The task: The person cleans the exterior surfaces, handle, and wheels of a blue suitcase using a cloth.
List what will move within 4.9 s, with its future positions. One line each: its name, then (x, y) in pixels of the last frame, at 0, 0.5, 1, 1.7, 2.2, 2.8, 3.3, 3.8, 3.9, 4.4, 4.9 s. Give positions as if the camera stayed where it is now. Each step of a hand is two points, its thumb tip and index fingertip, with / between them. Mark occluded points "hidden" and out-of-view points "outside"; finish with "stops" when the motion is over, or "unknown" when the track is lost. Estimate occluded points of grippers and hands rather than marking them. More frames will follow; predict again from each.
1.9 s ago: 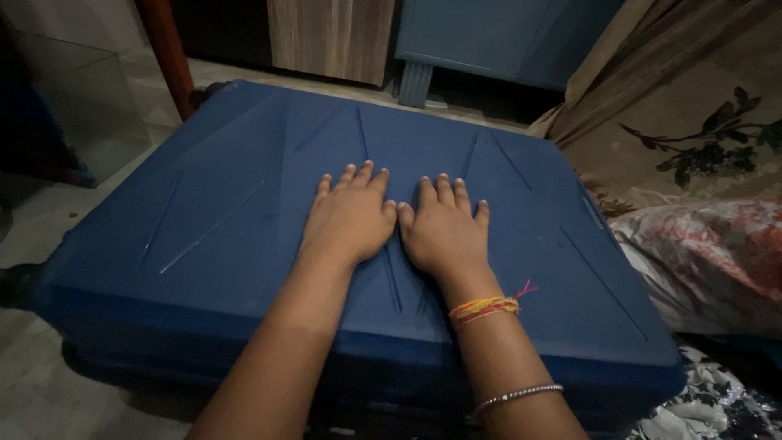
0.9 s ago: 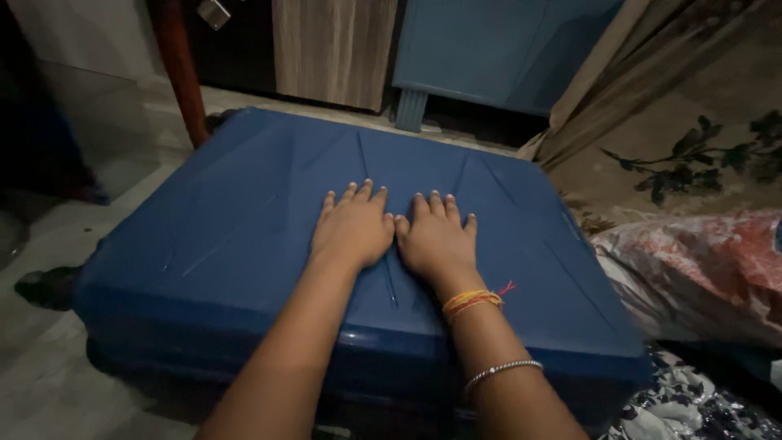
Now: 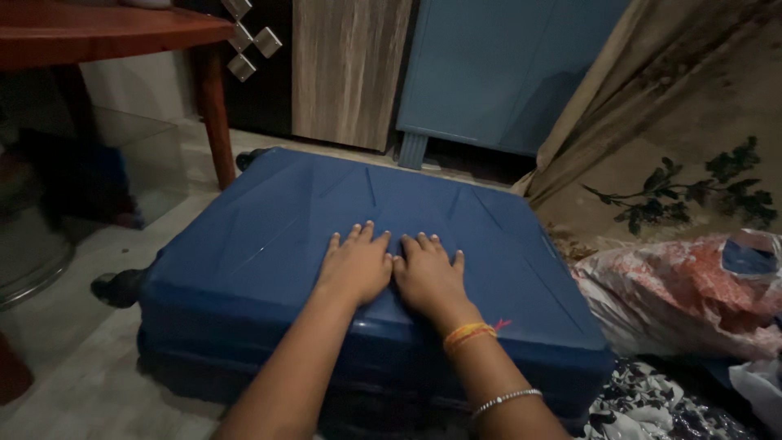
blue and white checked cloth: hidden outside outside outside (407, 381) (462, 220) (461, 213) (480, 215) (497, 203) (408, 283) (416, 300)
left hand: (388, 256)/(385, 230) (378, 285)/(382, 267) (347, 408)/(344, 381) outside (378, 320)/(369, 306) (405, 160)/(415, 143) (349, 195)/(395, 158) (470, 159)/(459, 120) (475, 170)/(449, 128) (379, 212)/(386, 199) (399, 255)/(412, 237)
right hand: (398, 258)/(408, 237) (389, 290)/(390, 274) (350, 422)/(358, 402) outside (381, 329)/(389, 305) (453, 141)/(456, 157) (516, 214)/(463, 152) (468, 114)/(472, 148) (458, 117)/(470, 151) (415, 275)/(446, 248) (419, 269)/(440, 259)

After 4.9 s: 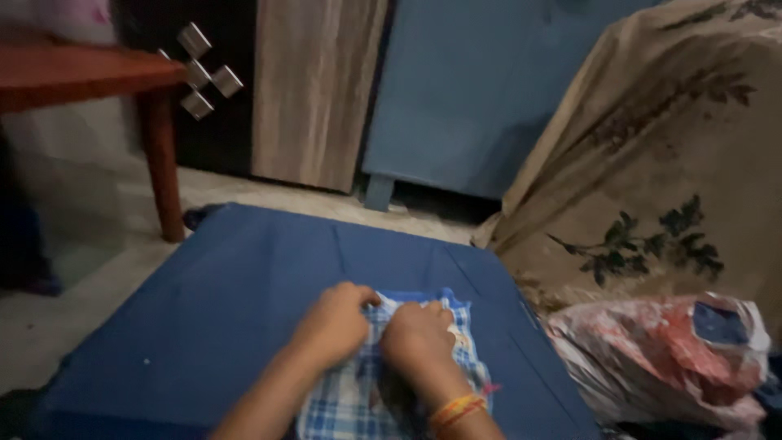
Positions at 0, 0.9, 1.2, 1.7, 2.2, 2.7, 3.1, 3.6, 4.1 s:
blue and white checked cloth: (381, 373) (370, 341) (329, 338) (332, 287) (339, 271) (301, 262) (298, 312) (292, 347) (417, 380)
left hand: (363, 322)/(377, 300) (278, 282)/(268, 266) (265, 276)/(260, 262) (268, 261)/(249, 239) (248, 249)/(233, 238) (235, 251)/(208, 236) (239, 253)/(226, 240) (251, 258)/(259, 266) (240, 316)/(233, 301)
right hand: (385, 333)/(407, 319) (337, 299)/(356, 272) (265, 314)/(285, 286) (290, 256)/(307, 246) (309, 239)/(338, 225) (271, 236)/(297, 213) (243, 315)/(237, 280) (220, 334)/(266, 290) (390, 335)/(415, 309)

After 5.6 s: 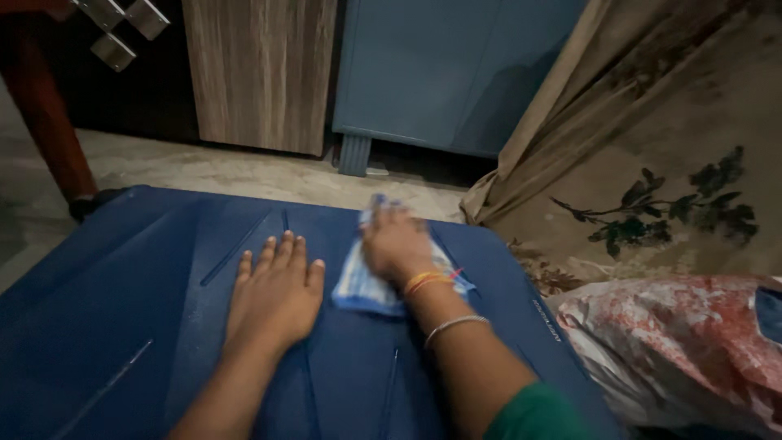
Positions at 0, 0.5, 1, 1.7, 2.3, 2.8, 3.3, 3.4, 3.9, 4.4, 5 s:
blue and white checked cloth: (391, 266) (400, 292) (470, 368) (466, 333) (429, 379) (432, 263) (434, 393) (439, 384) outside outside (496, 411)
left hand: (316, 265)/(295, 237) (319, 271)/(303, 240) (333, 275)/(326, 241) (343, 299)/(331, 259) (431, 267)/(426, 239) (437, 273)/(420, 245) (427, 258)/(414, 243) (424, 252)/(413, 246) (345, 357)/(340, 314) (186, 417)/(202, 368) (244, 392)/(223, 344)
right hand: (366, 225)/(382, 211) (355, 269)/(346, 237) (431, 350)/(422, 301) (461, 288)/(498, 262) (444, 316)/(465, 283) (431, 227)/(427, 211) (443, 331)/(465, 314) (438, 331)/(469, 300) outside/(415, 414) outside (451, 388)/(449, 353)

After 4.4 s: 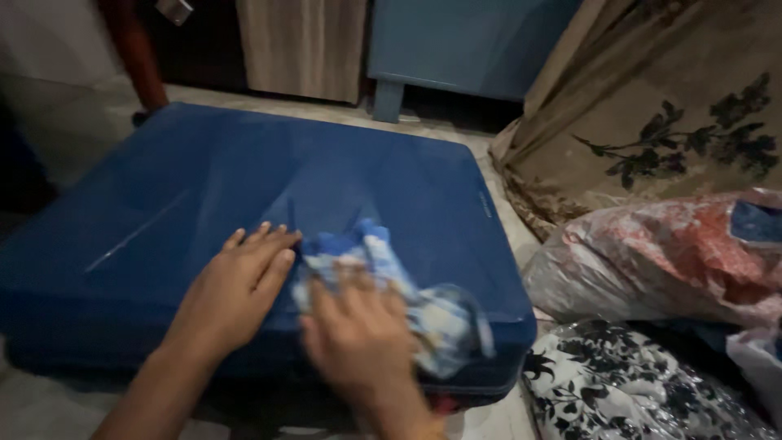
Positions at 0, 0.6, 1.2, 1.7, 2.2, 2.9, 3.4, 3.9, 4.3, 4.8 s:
blue hard-shell suitcase: (275, 238) (275, 238) (275, 238) (275, 238) (275, 238) (275, 238) (314, 259) (295, 275) (214, 162) (264, 96)
blue and white checked cloth: (391, 299) (500, 276) (317, 282) (201, 294) (268, 305) (422, 323) (414, 326) (426, 273) (389, 176) (411, 100)
left hand: (282, 253)/(287, 234) (317, 249)/(300, 220) (149, 246)/(137, 224) (98, 252)/(132, 234) (196, 315)/(152, 267) (353, 366)/(363, 323) (339, 363)/(350, 341) (315, 309)/(331, 276) (282, 165)/(302, 124) (317, 95)/(336, 59)
right hand: (309, 314)/(319, 275) (466, 258)/(466, 238) (283, 309)/(281, 273) (131, 327)/(127, 291) (248, 366)/(236, 343) (370, 367)/(382, 345) (376, 373)/(369, 350) (364, 323)/(370, 293) (376, 155)/(404, 135) (412, 77)/(424, 47)

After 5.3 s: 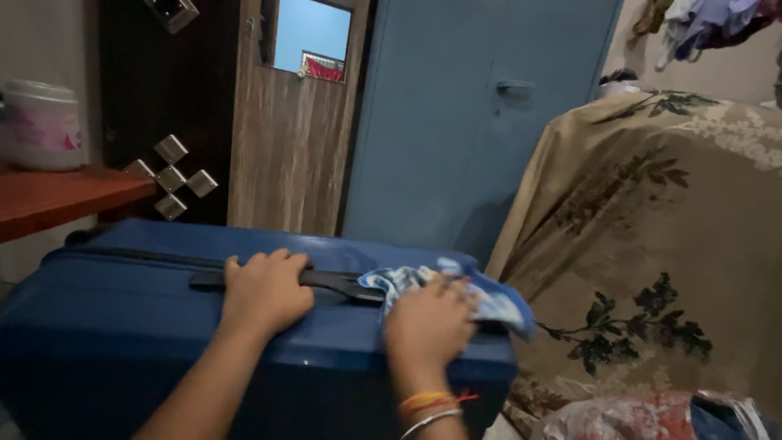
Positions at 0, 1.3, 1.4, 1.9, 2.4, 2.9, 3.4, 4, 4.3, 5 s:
blue hard-shell suitcase: (269, 336) (282, 297) (282, 297) (282, 297) (282, 297) (282, 297) (296, 303) (315, 328) (321, 333) (314, 342)
blue and white checked cloth: (446, 296) (339, 265) (342, 255) (271, 258) (195, 275) (204, 287) (259, 292) (183, 315) (178, 319) (348, 294)
left hand: (299, 291)/(304, 270) (223, 263)/(215, 242) (227, 266)/(219, 244) (168, 211)/(191, 224) (170, 222)/(164, 223) (139, 253)/(130, 254) (167, 236)/(170, 269) (17, 264)/(111, 282) (27, 262)/(109, 275) (270, 280)/(259, 255)
right hand: (409, 291)/(446, 275) (306, 263)/(355, 262) (310, 253)/(351, 254) (234, 268)/(266, 254) (142, 287)/(178, 253) (128, 304)/(154, 256) (212, 266)/(238, 271) (72, 365)/(69, 354) (68, 339)/(85, 334) (344, 255)/(372, 254)

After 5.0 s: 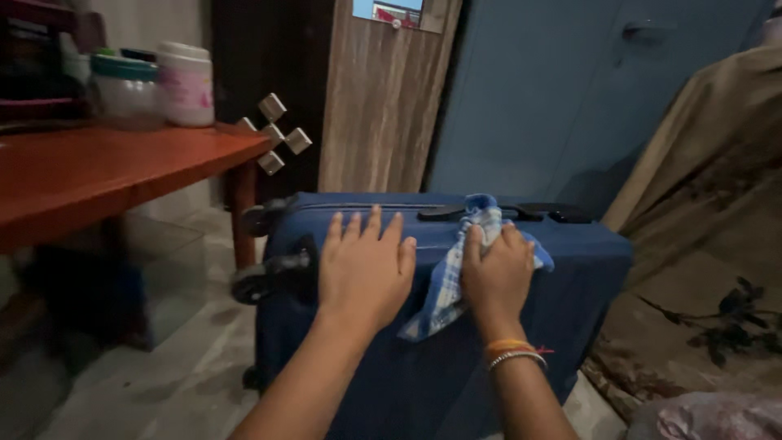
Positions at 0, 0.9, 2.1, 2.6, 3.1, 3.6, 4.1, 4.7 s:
blue hard-shell suitcase: (428, 312) (428, 312) (442, 293) (436, 336) (444, 312) (438, 296) (429, 292) (415, 295)
blue and white checked cloth: (470, 263) (434, 266) (541, 255) (531, 250) (509, 225) (480, 223) (467, 225) (472, 235)
left hand: (403, 243)/(387, 216) (379, 238)/(374, 228) (316, 266)/(270, 240) (270, 219)/(236, 248) (378, 176)/(359, 212) (380, 178)/(360, 187) (378, 177)/(355, 188) (379, 186)/(354, 193)
right hand: (472, 221)/(495, 222) (424, 250)/(432, 239) (492, 221)/(507, 198) (484, 213)/(488, 215) (482, 184)/(492, 162) (433, 184)/(447, 200) (425, 186)/(441, 197) (427, 195)/(442, 205)

